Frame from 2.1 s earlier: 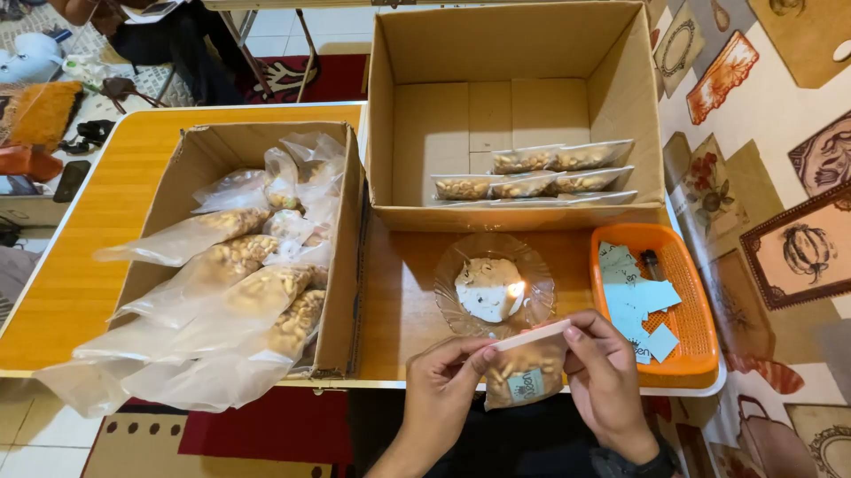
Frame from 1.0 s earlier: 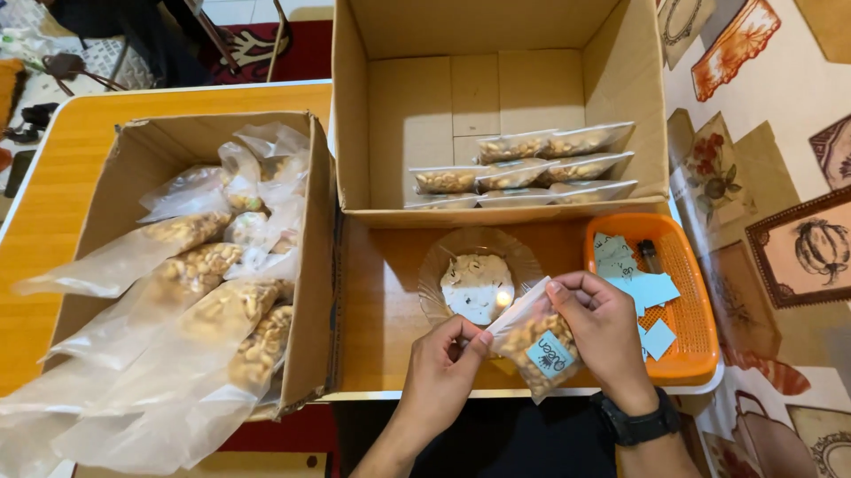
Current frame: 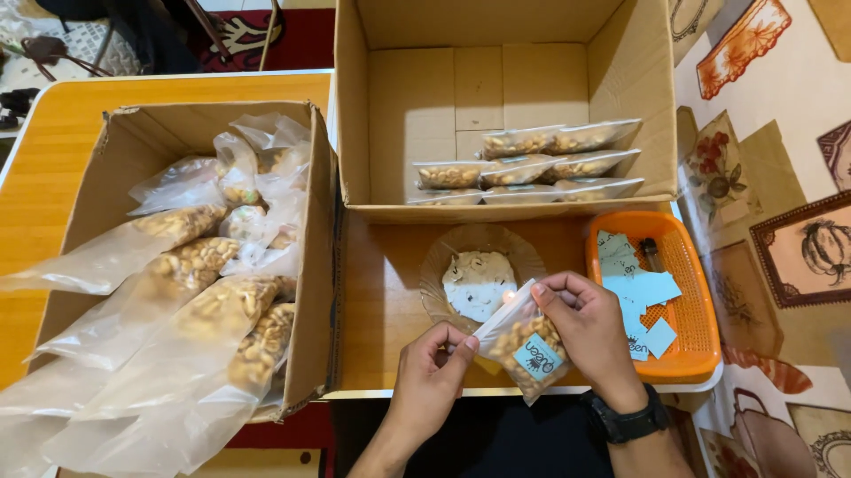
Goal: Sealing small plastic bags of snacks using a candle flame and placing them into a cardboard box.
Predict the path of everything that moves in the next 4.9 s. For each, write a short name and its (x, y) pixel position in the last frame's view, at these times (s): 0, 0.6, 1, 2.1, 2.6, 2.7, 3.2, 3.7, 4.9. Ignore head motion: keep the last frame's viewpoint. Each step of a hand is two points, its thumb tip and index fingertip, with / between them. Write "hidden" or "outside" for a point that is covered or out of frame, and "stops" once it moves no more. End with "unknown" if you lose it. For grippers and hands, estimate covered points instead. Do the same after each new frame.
small clear snack bag with blue label: (527, 345) (519, 356) (517, 366) (514, 433) (507, 428) (500, 433) (483, 383) (478, 358) (493, 355)
left hand: (476, 337)/(471, 358) (466, 352)/(463, 376) (464, 369)/(456, 392) (498, 434)/(502, 430) (492, 418)/(500, 411) (486, 416)/(491, 409) (452, 340)/(464, 351) (448, 305)/(453, 312) (476, 293)/(479, 301)
right hand: (534, 288)/(532, 299) (523, 299)/(523, 311) (516, 309)/(516, 321) (522, 403)/(505, 400) (553, 378)/(506, 391) (552, 389)/(512, 372) (525, 347)/(514, 352) (526, 326)/(528, 339) (550, 329)/(549, 340)

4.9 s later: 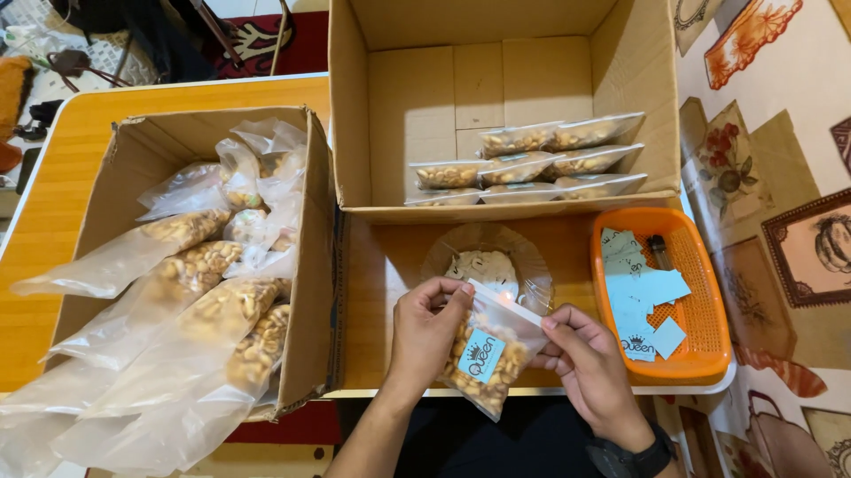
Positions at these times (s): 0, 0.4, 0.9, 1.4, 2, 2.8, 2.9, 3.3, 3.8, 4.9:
small clear snack bag with blue label: (489, 351) (497, 354) (506, 360) (515, 366) (526, 388) (489, 438) (491, 434) (490, 423) (487, 418) (497, 386)
left hand: (470, 288)/(474, 296) (479, 291)/(480, 300) (488, 300)/(487, 307) (500, 302)/(500, 313) (502, 338)/(505, 344) (488, 420)/(491, 411) (480, 415)/(493, 410) (465, 401)/(476, 396) (476, 402)/(461, 352) (479, 419)/(481, 375)
right hand: (548, 324)/(547, 336) (555, 328)/(551, 340) (565, 336)/(562, 348) (573, 343)/(572, 356) (583, 369)/(583, 384) (497, 426)/(492, 422) (504, 424)/(495, 421) (511, 417)/(508, 412) (500, 413)/(494, 400) (533, 381)/(529, 380)

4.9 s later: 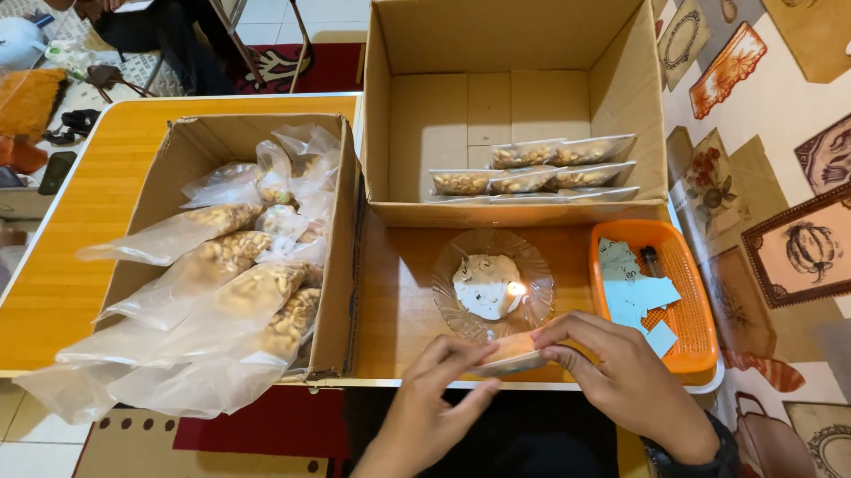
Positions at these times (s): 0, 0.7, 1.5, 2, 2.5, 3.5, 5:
small clear snack bag with blue label: (512, 355) (528, 350) (536, 338) (536, 334) (527, 336) (520, 360) (528, 391)
left hand: (496, 382)/(498, 343) (503, 340)/(513, 337) (502, 328)/(491, 349) (495, 322)/(490, 345) (483, 330)/(477, 353) (477, 359)/(465, 382) (508, 382)/(516, 387)
right hand: (544, 351)/(539, 353) (550, 315)/(543, 316) (547, 292)/(541, 300) (544, 284)/(539, 293) (531, 285)/(527, 294) (518, 305)/(516, 319) (547, 345)/(528, 350)

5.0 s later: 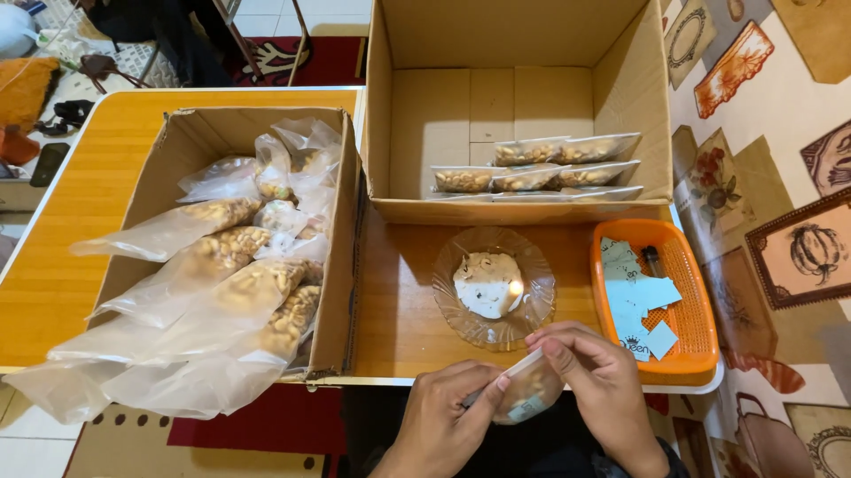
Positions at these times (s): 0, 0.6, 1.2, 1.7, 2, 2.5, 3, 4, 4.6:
small clear snack bag with blue label: (527, 389) (499, 365) (485, 330) (487, 331) (491, 334) (503, 338) (514, 343) (531, 359) (531, 394)
left hand: (506, 380)/(514, 385) (477, 336)/(486, 337) (477, 321)/(454, 274) (477, 314)/(461, 269) (483, 316)/(468, 271) (494, 320)/(480, 273) (507, 325)/(492, 279) (527, 336)/(515, 288) (529, 395)/(512, 327)
right hand: (546, 343)/(527, 347) (538, 332)/(531, 342) (532, 307)/(527, 314) (535, 305)/(532, 314) (541, 308)/(540, 320) (553, 314)/(549, 325) (563, 320)/(556, 331) (585, 336)/(579, 349) (550, 366)/(544, 363)

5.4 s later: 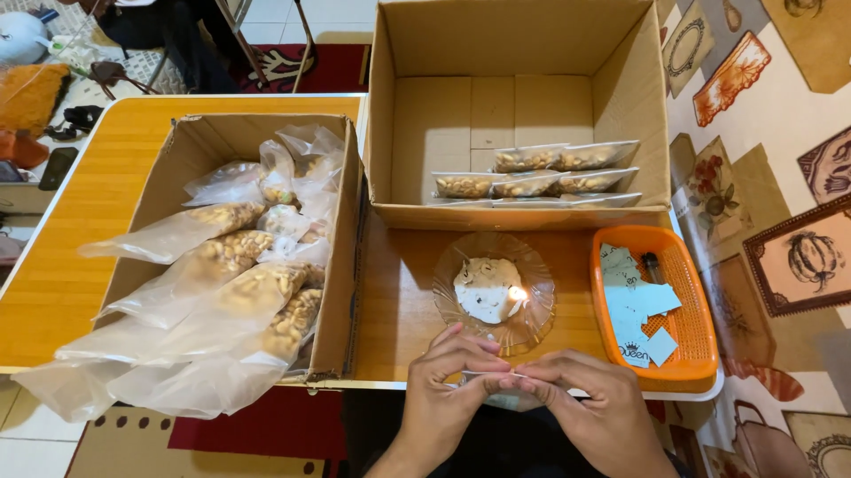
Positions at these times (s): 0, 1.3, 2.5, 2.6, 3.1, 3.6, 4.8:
small clear snack bag with blue label: (509, 392) (512, 388) (515, 382) (517, 384) (537, 360) (538, 340) (527, 342)
left hand: (514, 376)/(508, 374) (497, 363)/(500, 365) (491, 362)/(510, 355) (492, 361)/(511, 354) (497, 335)/(514, 328) (494, 321)/(496, 334) (483, 329)/(483, 345)
right hand: (520, 387)/(512, 375) (521, 389)/(515, 356) (560, 365)/(565, 368) (565, 361)/(563, 368) (565, 324)/(561, 335) (552, 296)/(550, 304) (534, 291)/(531, 304)

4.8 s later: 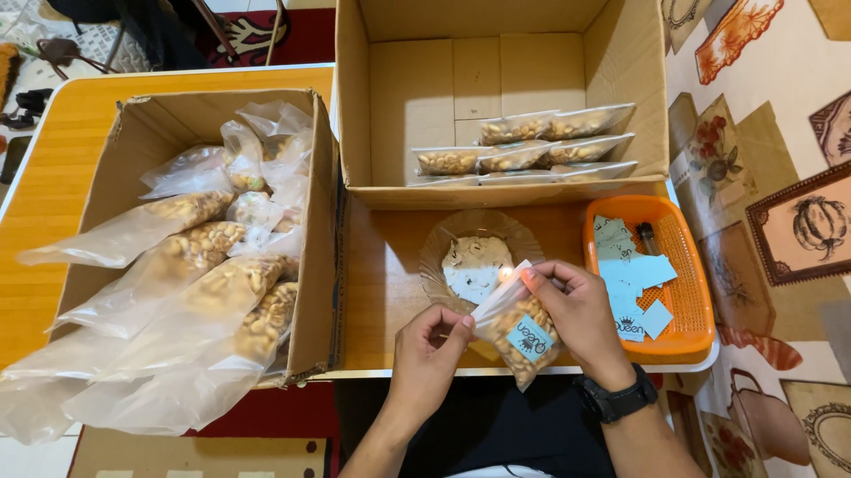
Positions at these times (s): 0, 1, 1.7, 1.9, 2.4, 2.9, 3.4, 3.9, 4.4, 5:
small clear snack bag with blue label: (519, 329) (510, 346) (508, 368) (509, 372) (514, 380) (522, 381) (519, 377) (508, 380) (485, 357) (474, 329)
left hand: (471, 318)/(472, 335) (461, 340)/(459, 358) (495, 358)/(507, 363) (499, 366)/(512, 359) (503, 380)/(519, 371) (506, 378)/(515, 373) (502, 380)/(508, 377) (490, 367)/(497, 356) (479, 353)/(458, 296) (462, 312)/(450, 264)
right hand: (524, 274)/(521, 288) (510, 291)/(507, 304) (494, 350)/(489, 333) (503, 349)/(500, 351) (519, 353)/(510, 362) (544, 339)/(526, 340) (559, 339)/(521, 342) (536, 361)/(520, 357) (527, 321)/(516, 322) (520, 293)/(514, 296)

